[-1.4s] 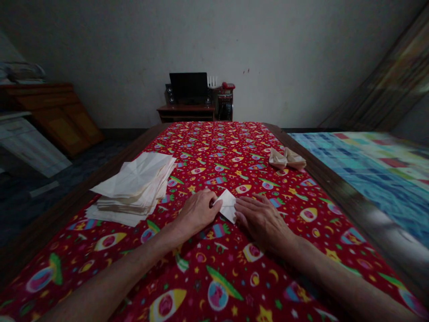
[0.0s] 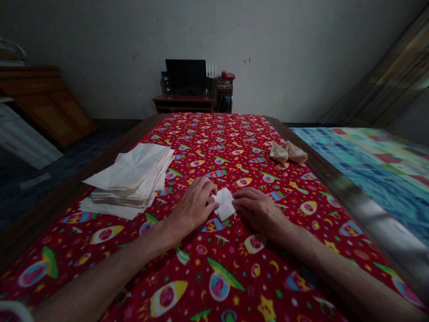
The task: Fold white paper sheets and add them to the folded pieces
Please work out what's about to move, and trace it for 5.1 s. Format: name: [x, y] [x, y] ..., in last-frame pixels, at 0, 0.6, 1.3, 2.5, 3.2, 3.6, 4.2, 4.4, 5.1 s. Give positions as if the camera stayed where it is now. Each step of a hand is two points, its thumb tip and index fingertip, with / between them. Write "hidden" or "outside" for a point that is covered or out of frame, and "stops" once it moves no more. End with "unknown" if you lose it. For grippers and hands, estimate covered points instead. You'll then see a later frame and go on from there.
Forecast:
white folded paper piece: [224, 204] [224, 204] [223, 204] [224, 196] [229, 196] [227, 196] [224, 197] [223, 198] [219, 197]
left hand: [217, 203]/[218, 197] [204, 220]/[225, 222] [213, 213]/[220, 203] [214, 196]/[210, 200] [223, 209]/[234, 197] [224, 219]/[233, 203] [212, 217]/[221, 201] [207, 216]/[217, 201] [210, 198]/[218, 195]
right hand: [238, 205]/[232, 207] [238, 208]/[232, 208] [240, 222]/[229, 216] [235, 198]/[238, 201] [234, 199]/[239, 201] [235, 202]/[226, 194] [239, 229]/[229, 204] [245, 228]/[232, 206] [229, 202]/[227, 204]

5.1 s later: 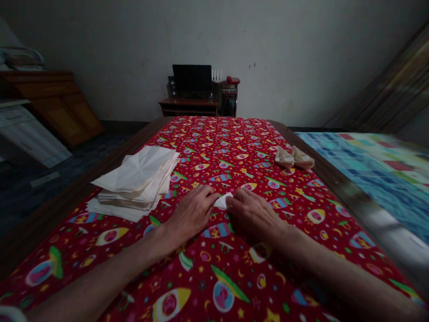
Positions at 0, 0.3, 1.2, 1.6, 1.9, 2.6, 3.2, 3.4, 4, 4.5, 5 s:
white folded paper piece: [223, 201] [223, 201] [221, 196] [226, 197] [225, 200] [226, 209] [228, 210] [228, 210] [227, 210] [228, 209] [226, 198]
left hand: [214, 202]/[222, 199] [213, 204]/[219, 201] [227, 199]/[224, 184] [222, 206]/[231, 188] [223, 204]/[231, 187] [219, 207]/[222, 207] [221, 205]/[221, 211] [222, 204]/[220, 209] [219, 206]/[215, 207] [222, 206]/[215, 210] [219, 201]/[216, 204]
right hand: [233, 207]/[232, 209] [235, 208]/[235, 212] [230, 200]/[231, 204] [231, 204]/[230, 202] [229, 206]/[227, 201] [239, 206]/[235, 209] [239, 209]/[240, 215] [237, 209]/[242, 216] [237, 208]/[241, 211] [238, 208]/[241, 212] [236, 210]/[237, 214]

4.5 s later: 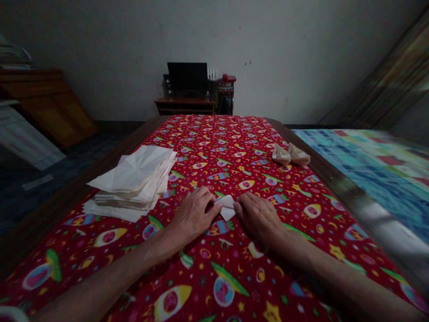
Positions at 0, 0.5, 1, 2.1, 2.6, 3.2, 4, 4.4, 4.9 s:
white folded paper piece: [227, 207] [224, 196] [227, 202] [223, 205] [223, 204] [225, 205] [226, 206] [223, 200] [234, 202]
left hand: [221, 204]/[214, 208] [217, 199]/[215, 202] [223, 204]/[220, 208] [218, 208]/[212, 212] [217, 206]/[214, 210] [221, 203]/[221, 203] [216, 197]/[216, 199] [201, 194]/[201, 199] [208, 213]/[233, 205]
right hand: [237, 206]/[239, 210] [234, 208]/[236, 211] [235, 206]/[234, 210] [231, 205]/[237, 210] [231, 205]/[236, 206] [234, 213]/[232, 216] [239, 201]/[239, 207] [246, 195]/[246, 200] [245, 196]/[247, 203]

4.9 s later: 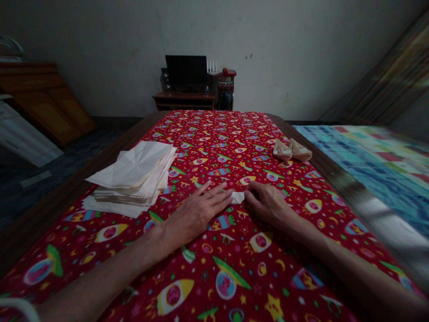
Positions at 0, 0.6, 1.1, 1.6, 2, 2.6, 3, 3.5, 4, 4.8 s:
white folded paper piece: [235, 198] [230, 198] [226, 199] [225, 198] [224, 199] [227, 203] [227, 192] [224, 209] [228, 217] [237, 216]
left hand: [209, 209]/[234, 201] [209, 217]/[231, 204] [199, 214]/[222, 202] [199, 206]/[216, 199] [210, 196]/[214, 191] [214, 198]/[223, 195] [212, 189]/[205, 169] [216, 200]/[218, 178] [220, 206]/[229, 182] [227, 202]/[229, 187]
right hand: [247, 192]/[249, 199] [226, 228]/[220, 199] [237, 226]/[230, 202] [244, 217]/[234, 204] [242, 203]/[241, 197] [241, 203]/[241, 208] [245, 201]/[243, 203] [236, 217]/[235, 217] [237, 210]/[240, 218] [237, 207]/[240, 213]

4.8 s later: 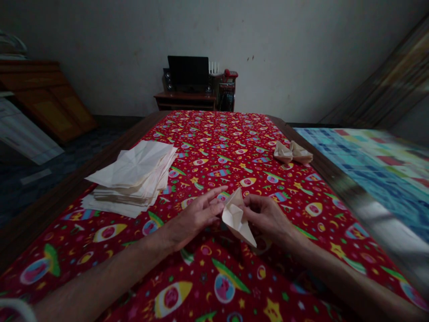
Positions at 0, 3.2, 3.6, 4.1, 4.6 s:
white folded paper piece: [237, 217] hidden [283, 146] stops
left hand: [227, 203]/[229, 188] [222, 208]/[229, 209] [222, 207]/[228, 209] [247, 180]/[262, 178] [266, 157]/[279, 152]

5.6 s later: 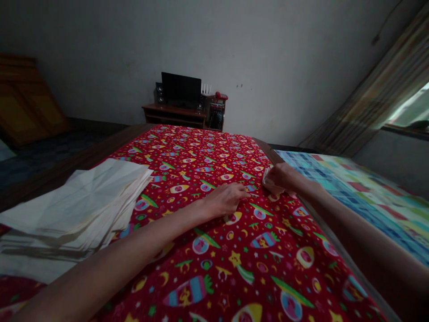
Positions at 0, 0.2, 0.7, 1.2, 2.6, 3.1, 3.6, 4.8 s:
left hand: [240, 199]/[250, 202] [236, 210]/[245, 209] [185, 212]/[204, 211] [88, 234]/[94, 200] [71, 236]/[87, 210] unknown
right hand: [273, 176]/[273, 181] [279, 172]/[279, 178] [239, 237]/[244, 247] [231, 242]/[239, 250] stops

